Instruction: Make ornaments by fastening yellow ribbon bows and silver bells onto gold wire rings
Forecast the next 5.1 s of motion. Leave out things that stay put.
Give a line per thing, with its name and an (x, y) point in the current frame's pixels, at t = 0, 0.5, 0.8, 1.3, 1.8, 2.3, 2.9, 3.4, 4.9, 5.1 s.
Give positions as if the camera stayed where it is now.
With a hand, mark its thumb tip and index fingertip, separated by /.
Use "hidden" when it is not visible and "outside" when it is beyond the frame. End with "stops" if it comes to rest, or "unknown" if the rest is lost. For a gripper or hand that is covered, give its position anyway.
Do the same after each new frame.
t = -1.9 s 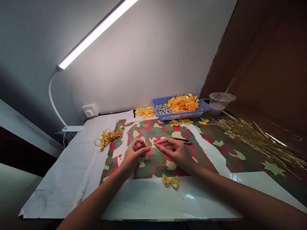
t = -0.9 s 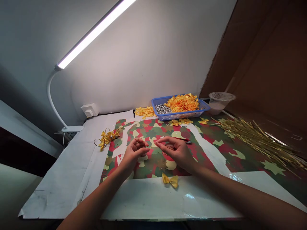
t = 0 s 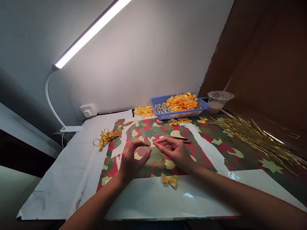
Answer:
left hand: (151, 152)/(146, 146) (147, 149)/(143, 147) stops

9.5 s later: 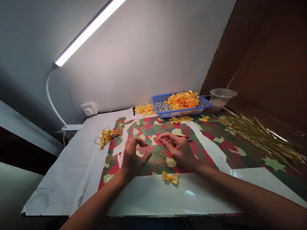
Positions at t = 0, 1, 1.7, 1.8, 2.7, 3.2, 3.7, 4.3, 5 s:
yellow ribbon bow: (170, 178) (170, 178) (170, 178) (170, 178) (170, 178) (170, 178) (170, 178) (170, 178) (168, 160)
needle with yellow thread: (155, 144) (155, 144) (161, 138) (163, 136) (156, 161) (160, 156) (159, 139) (187, 130) (184, 134)
left hand: (145, 146)/(143, 147) (148, 146)/(150, 149) (147, 142)/(147, 145) (150, 144)/(148, 147) (156, 171)/(157, 171) (154, 164)/(152, 163) (137, 138)/(137, 140) (150, 145)/(149, 147) (166, 163)/(169, 162)
right hand: (159, 140)/(159, 143) (159, 140)/(158, 143) (163, 133)/(171, 142) (167, 130)/(173, 142) (155, 156)/(163, 166) (161, 139)/(168, 149) (186, 147)/(188, 153) (209, 106)/(204, 111) (181, 129)/(179, 126)

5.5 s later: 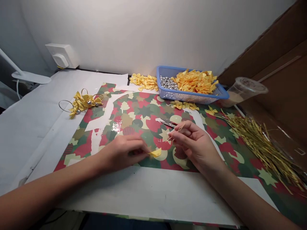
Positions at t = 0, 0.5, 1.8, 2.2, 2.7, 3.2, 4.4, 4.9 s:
yellow ribbon bow: (154, 153) (151, 164) (151, 166) (151, 168) (154, 167) stops
needle with yellow thread: (174, 135) (164, 143) stops
left hand: (147, 154)/(149, 159) (142, 158)/(142, 169) (142, 159)/(140, 171) (143, 159)/(140, 169) (145, 159)/(144, 167) (145, 161)/(147, 166) (148, 162)/(141, 168) (149, 159)/(147, 163)
right hand: (170, 135)/(175, 131) (155, 152)/(163, 156) (156, 164)/(159, 166) (158, 166)/(158, 170) (155, 158)/(159, 162) (153, 155)/(160, 160) (153, 160)/(157, 165) (152, 155)/(160, 159)

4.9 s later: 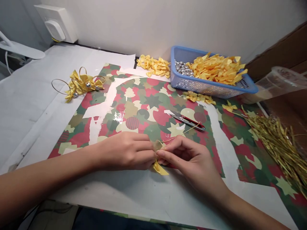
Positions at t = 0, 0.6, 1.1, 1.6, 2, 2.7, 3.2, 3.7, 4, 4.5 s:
yellow ribbon bow: (159, 167) (171, 151) (171, 154) (174, 160) (173, 162) (158, 167) (157, 166) (155, 167) (157, 169) (158, 170)
needle with yellow thread: (173, 138) (183, 132) (183, 132) (183, 132) (183, 132) (174, 136) (173, 138) (175, 143) (174, 140) (175, 140)
left hand: (154, 155)/(150, 160) (162, 156)/(162, 155) (163, 155)/(162, 159) (163, 159)/(165, 162) (161, 158)/(163, 161) (149, 164)/(146, 174) (146, 168)/(147, 175) (149, 168)/(147, 179) (147, 164)/(149, 177) (147, 168)/(145, 177)
right hand: (159, 152)/(167, 157) (170, 136)/(172, 144) (167, 137)/(168, 146) (166, 139)/(169, 150) (166, 139)/(168, 151) (160, 158)/(165, 161) (164, 163)/(166, 168) (166, 171)/(154, 171) (165, 166)/(154, 171) (163, 170)/(159, 172)

